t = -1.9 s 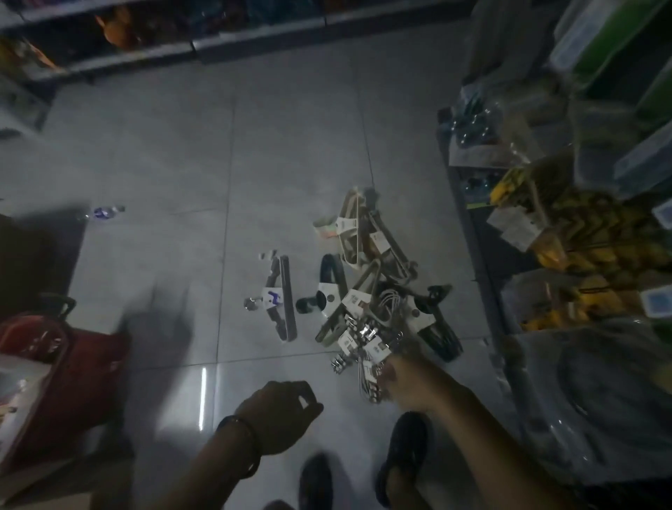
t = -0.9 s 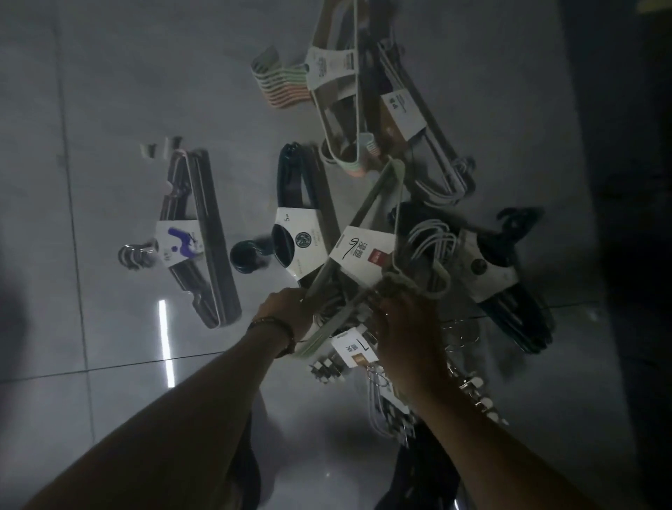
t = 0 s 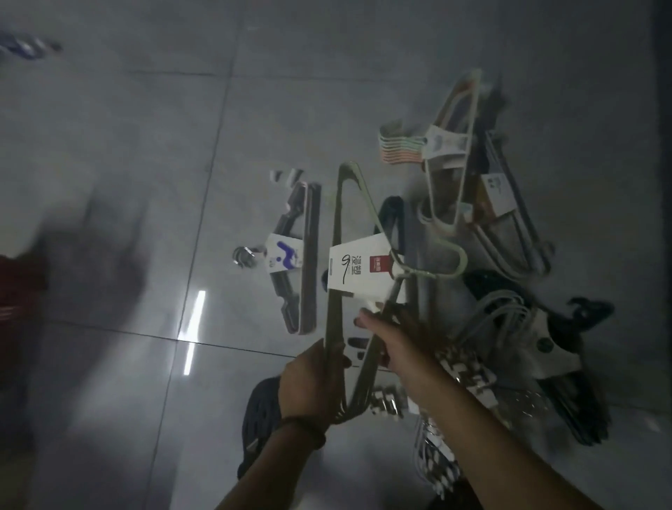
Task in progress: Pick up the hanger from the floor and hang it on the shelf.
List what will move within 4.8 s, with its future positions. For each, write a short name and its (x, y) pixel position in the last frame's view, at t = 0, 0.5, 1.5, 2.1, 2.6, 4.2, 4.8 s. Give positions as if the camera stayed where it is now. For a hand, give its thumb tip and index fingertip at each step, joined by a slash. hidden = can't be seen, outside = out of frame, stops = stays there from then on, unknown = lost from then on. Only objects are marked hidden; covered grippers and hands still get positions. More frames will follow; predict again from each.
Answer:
olive green hanger pack with white and red label: (360, 278) (282, 248) (275, 256) (260, 283) hidden hidden hidden
pink and blue hanger pack with purple logo label: (290, 254) (290, 254) (290, 254) (245, 266) hidden hidden hidden
left hand: (337, 345)/(345, 352) (247, 267)/(277, 270) (277, 283)/(268, 285) (247, 288)/(231, 273) unknown
right hand: (357, 311)/(364, 307) (278, 243)/(276, 233) (294, 291)/(293, 289) (281, 262)/(306, 201) unknown

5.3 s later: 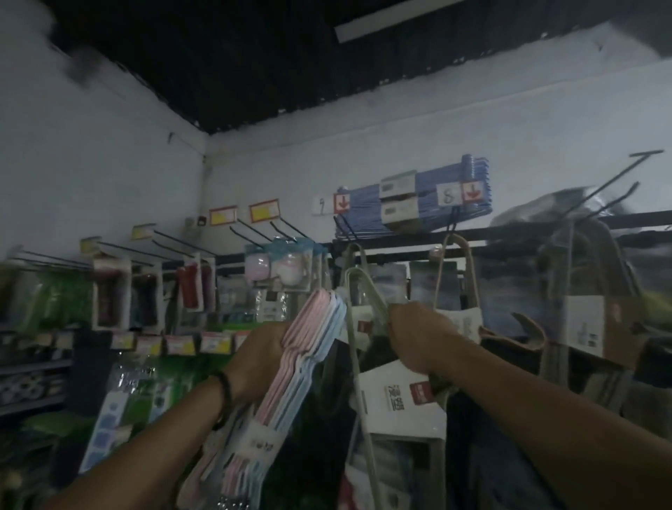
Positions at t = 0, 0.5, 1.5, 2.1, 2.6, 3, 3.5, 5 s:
olive green hanger pack with white and red label: (429, 396) (356, 323) (356, 303) (348, 331) (341, 318) (341, 318) hidden hidden
pink and blue hanger pack with purple logo label: (342, 434) (274, 363) (289, 329) (287, 368) (387, 371) (630, 493) outside outside

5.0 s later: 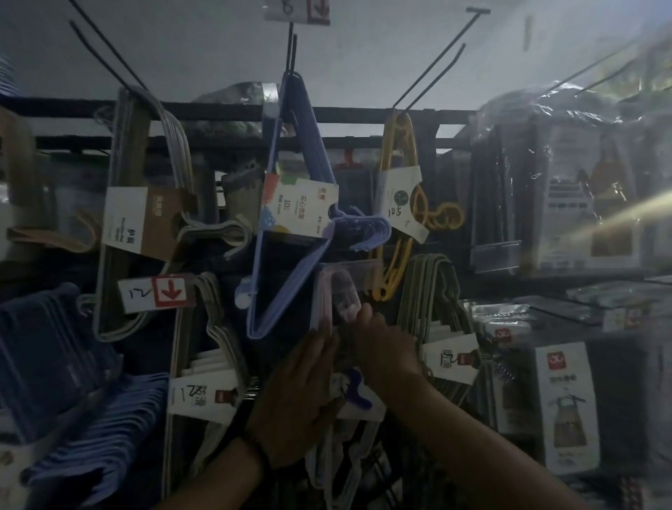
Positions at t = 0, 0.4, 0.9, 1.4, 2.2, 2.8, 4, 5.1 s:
left hand: (347, 392)/(332, 334) (332, 419)/(333, 376) outside unknown
right hand: (358, 329)/(363, 314) (367, 364)/(374, 337) outside unknown

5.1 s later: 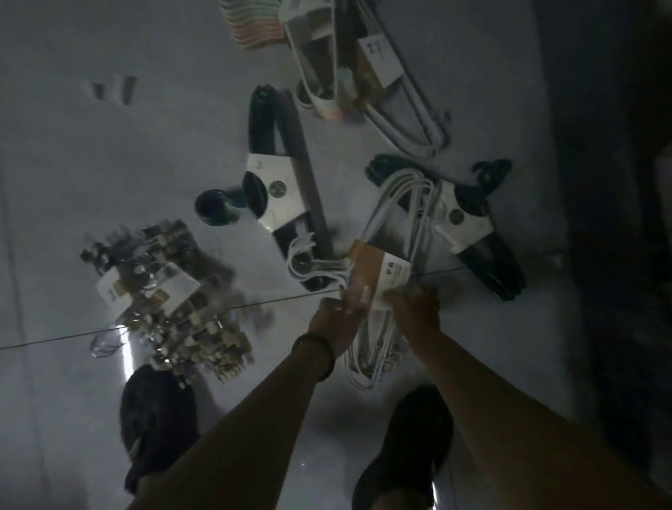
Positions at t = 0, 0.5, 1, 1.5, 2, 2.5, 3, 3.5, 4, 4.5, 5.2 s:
grey hanger pack with brown and white label: (376, 277) (394, 269) (354, 82) (308, 0) (313, 1) outside hidden hidden hidden hidden hidden
mint and peach hanger pack with white label: (312, 23) (312, 23) (312, 23) (312, 23) (321, 27) outside hidden hidden hidden hidden hidden
left hand: (367, 308)/(352, 312) (379, 275)/(368, 273) (325, 79)/(318, 102) outside/(287, 12) (311, 32)/(315, 36) outside unknown
right hand: (383, 297)/(408, 296) (412, 281)/(393, 290) (388, 102)/(377, 116) outside/(329, 10) (319, 43)/(322, 48) outside unknown

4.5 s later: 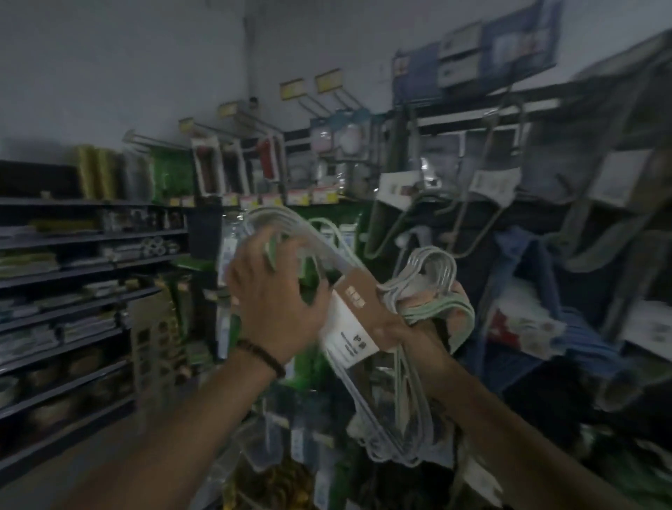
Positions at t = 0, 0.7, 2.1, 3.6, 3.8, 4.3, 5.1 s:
grey hanger pack with brown and white label: (355, 321) (509, 291) outside (643, 182) (649, 177) (634, 167) (634, 167)
mint and peach hanger pack with white label: (404, 336) (518, 328) (585, 212) (551, 195) (531, 204) (493, 197) (500, 169)
left hand: (324, 286)/(298, 248) (494, 241)/(493, 246) outside/(622, 160) (589, 104)/(580, 127) (553, 121)/(551, 139) (489, 126)/(487, 147) (502, 153)/(491, 111)
right hand: (371, 337)/(373, 322) (543, 295)/(531, 316) outside outside outside (506, 138)/(515, 148) (519, 106)/(527, 90)

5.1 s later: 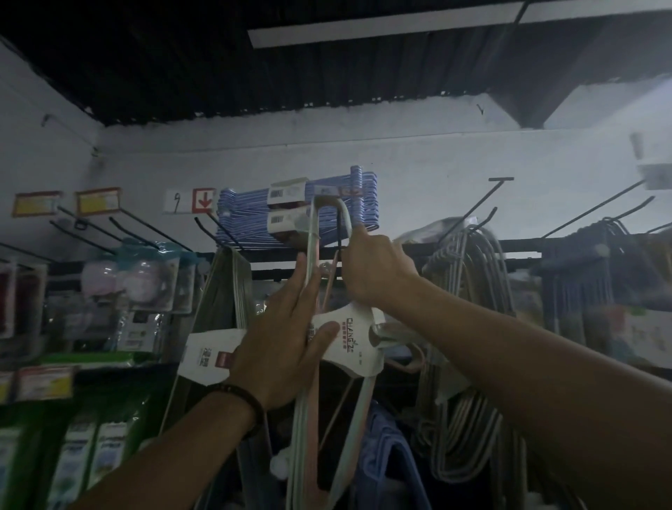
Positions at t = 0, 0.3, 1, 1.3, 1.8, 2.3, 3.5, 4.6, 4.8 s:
mint and peach hanger pack with white label: (336, 342) (336, 349) (332, 356) (355, 377) hidden hidden hidden hidden hidden
left hand: (335, 320)/(317, 263) (336, 333)/(319, 280) (329, 391)/(323, 376) outside unknown
right hand: (350, 260)/(356, 244) (352, 286)/(352, 272) (352, 313)/(357, 312) outside unknown

